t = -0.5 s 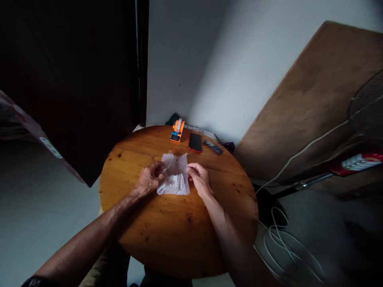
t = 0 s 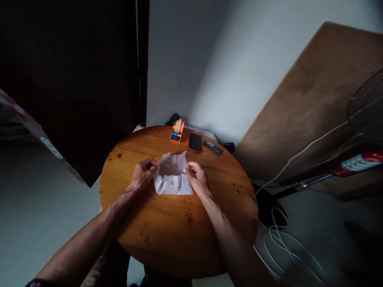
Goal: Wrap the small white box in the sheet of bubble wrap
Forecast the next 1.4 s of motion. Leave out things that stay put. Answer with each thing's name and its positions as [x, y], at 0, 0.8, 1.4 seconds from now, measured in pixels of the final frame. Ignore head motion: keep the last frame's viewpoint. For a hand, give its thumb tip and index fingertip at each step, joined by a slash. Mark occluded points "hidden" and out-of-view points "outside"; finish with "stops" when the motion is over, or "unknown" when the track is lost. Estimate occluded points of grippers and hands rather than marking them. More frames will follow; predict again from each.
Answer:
left hand: [157, 167]/[156, 167] [155, 164]/[151, 158] [163, 161]/[167, 160]

